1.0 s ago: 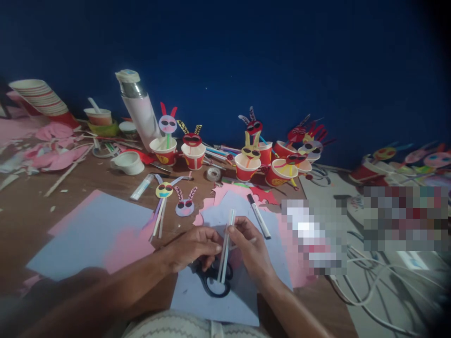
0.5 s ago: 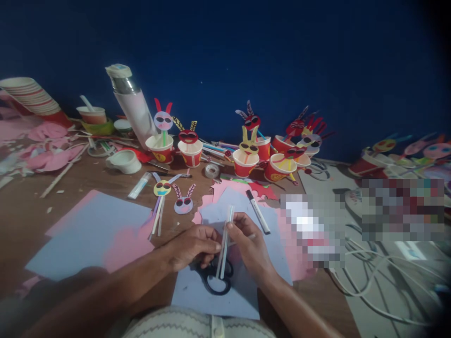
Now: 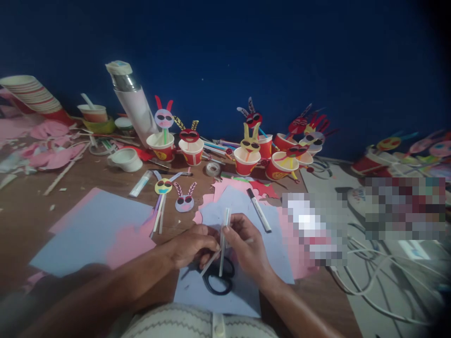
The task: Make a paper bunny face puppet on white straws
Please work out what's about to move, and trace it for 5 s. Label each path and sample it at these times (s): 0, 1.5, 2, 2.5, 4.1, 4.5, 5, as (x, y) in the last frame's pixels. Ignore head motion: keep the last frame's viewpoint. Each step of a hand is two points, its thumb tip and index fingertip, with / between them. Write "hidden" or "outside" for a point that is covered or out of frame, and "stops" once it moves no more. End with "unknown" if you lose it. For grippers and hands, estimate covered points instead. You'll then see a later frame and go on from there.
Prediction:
bunch of white paper straws: (223, 244) (223, 244) (221, 242) (222, 240) (231, 235) (229, 233) (226, 236)
left hand: (219, 249)/(219, 253) (222, 235)/(217, 245) (223, 241)/(218, 251) (225, 237)/(219, 253) unknown
right hand: (226, 227)/(226, 226) (224, 228)/(226, 226) (222, 231)/(223, 229) (221, 233)/(218, 234) (228, 234)/(226, 237) (225, 232)/(224, 237) (226, 234)/(220, 236)

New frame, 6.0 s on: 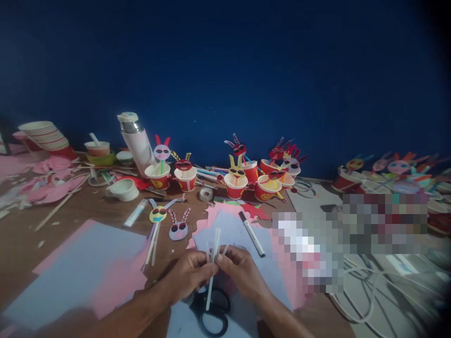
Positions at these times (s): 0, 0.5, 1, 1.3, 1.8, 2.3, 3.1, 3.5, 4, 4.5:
bunch of white paper straws: (213, 267) (215, 269) (217, 276) (215, 278) (215, 276) (217, 275) (212, 285) (209, 270) (211, 274) (212, 245)
left hand: (219, 263)/(209, 278) (223, 271)/(212, 284) (224, 277)/(215, 292) (223, 280)/(217, 292) (224, 277)/(216, 287) (225, 276)/(215, 286) (213, 253)/(211, 257) (203, 241)/(200, 245) (203, 240)/(201, 247) (182, 221)/(187, 223)
right hand: (216, 255)/(211, 259) (216, 257)/(217, 267) (215, 261)/(215, 270) (215, 262)/(220, 274) (216, 260)/(220, 270) (218, 257)/(221, 264) (212, 265)/(216, 272) (231, 249)/(219, 262) (212, 267)/(216, 274) (212, 270)/(222, 277)

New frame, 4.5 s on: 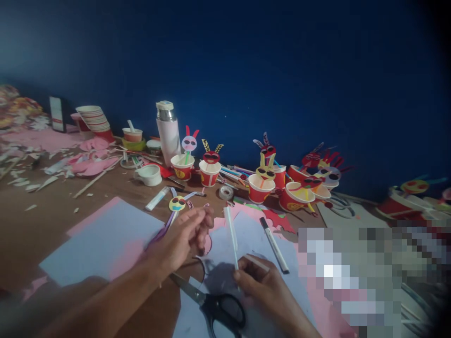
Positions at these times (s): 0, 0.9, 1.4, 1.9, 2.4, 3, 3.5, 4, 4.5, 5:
bunch of white paper straws: (233, 244) (224, 221) (210, 215) (213, 213) (207, 213) (206, 215) (208, 215) (210, 214) (212, 210) (218, 207)
yellow bunny face puppet on straws: (177, 204) (177, 204) (175, 205) (178, 194) (168, 182) (168, 182) (170, 187) (174, 196) stops
left hand: (205, 211)/(209, 215) (200, 298)/(190, 294) (174, 217)/(167, 220) (173, 207)/(165, 213) (174, 201)/(173, 199) (176, 201)/(178, 195) (176, 201)/(177, 199) (167, 201)/(170, 194) (193, 232)/(195, 230) (194, 216)/(194, 220)
right hand: (232, 271)/(241, 282) (229, 244)/(229, 245) (215, 233)/(214, 230) (219, 231)/(220, 232) (210, 236)/(213, 239) (210, 239)/(212, 241) (213, 239)/(214, 241) (214, 238)/(217, 238) (219, 238)/(219, 237) (220, 234)/(222, 234)

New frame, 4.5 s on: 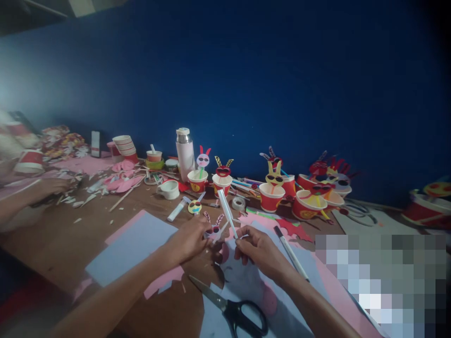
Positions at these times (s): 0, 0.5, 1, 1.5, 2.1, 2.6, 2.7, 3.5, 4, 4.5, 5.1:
bunch of white paper straws: (228, 216) (234, 214) (224, 219) (219, 225) (211, 230) (224, 248) (225, 251) (232, 253) (231, 255) (227, 259) (228, 258)
lavender paper bunny face with striped pink ears: (212, 232) (207, 226) (211, 199) (213, 203) (206, 199) (228, 220) (232, 223) stops
left hand: (212, 239)/(213, 237) (212, 223)/(213, 227) (213, 207)/(211, 201) (212, 210)/(212, 205) (210, 205)/(206, 200) (229, 226)/(225, 221) (231, 230)/(227, 227) (232, 228)/(231, 231) (231, 225)/(229, 228) (229, 224)/(227, 228) (232, 230)/(234, 227)
right hand: (237, 242)/(237, 241) (237, 238)/(239, 238) (227, 246)/(228, 246) (223, 250)/(225, 252) (218, 261)/(217, 258) (236, 229)/(234, 227) (235, 231)/(234, 230) (237, 232)/(239, 233) (235, 232)/(234, 228) (232, 234)/(230, 228) (232, 234)/(230, 228)

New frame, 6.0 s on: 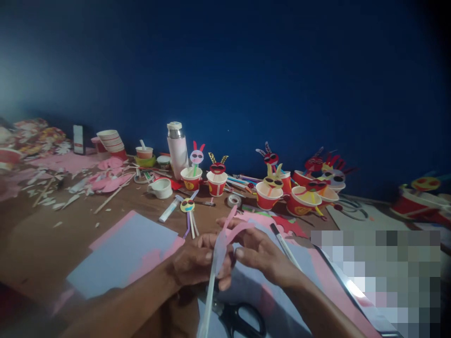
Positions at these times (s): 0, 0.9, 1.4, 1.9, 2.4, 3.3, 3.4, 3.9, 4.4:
bunch of white paper straws: (210, 296) (228, 295) (223, 274) (223, 271) (225, 271) (221, 265) stops
lavender paper bunny face with striped pink ears: (221, 250) (238, 244) (236, 230) (232, 226) (233, 225) (227, 221) stops
left hand: (214, 259)/(219, 264) (235, 251)/(240, 253) (237, 243)/(235, 238) (234, 236)/(231, 236) (234, 239)/(235, 229) (227, 233)/(229, 228) stops
right hand: (236, 250)/(224, 226) (237, 245)/(230, 244) (236, 230)/(235, 234) (234, 229)/(237, 232) (235, 227)/(237, 228) (244, 217)/(248, 227) (243, 218)/(247, 227) (235, 227)/(236, 230) (236, 229)/(238, 233)

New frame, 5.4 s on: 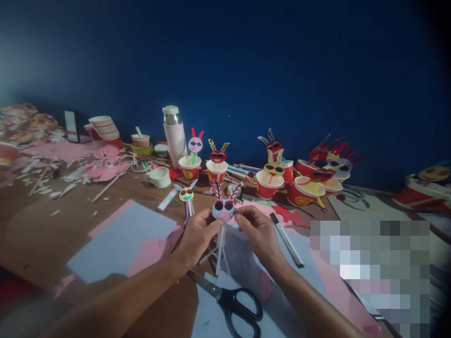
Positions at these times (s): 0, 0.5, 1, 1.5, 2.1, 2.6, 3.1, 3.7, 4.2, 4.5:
bunch of white paper straws: (220, 248) (220, 250) (220, 255) (217, 253) (217, 255) (205, 261) (206, 265) (210, 271) stops
lavender paper bunny face with striped pink ears: (223, 209) (226, 212) (227, 212) (227, 215) (227, 214) (226, 218) (227, 225) stops
left hand: (225, 220)/(226, 218) (226, 223)/(227, 218) (227, 224)/(227, 220) (226, 225)/(226, 219) (227, 226)/(228, 222) (226, 231)/(229, 226) (230, 238)/(232, 233) (235, 244)/(237, 230) stops
right hand: (237, 214)/(238, 216) (233, 217)/(235, 220) (234, 221)/(233, 224) (234, 223)/(233, 225) (233, 220)/(235, 225) (241, 224)/(231, 221) (237, 228)/(232, 230) (234, 232)/(232, 233) (233, 230)/(231, 233) (233, 228)/(230, 231)

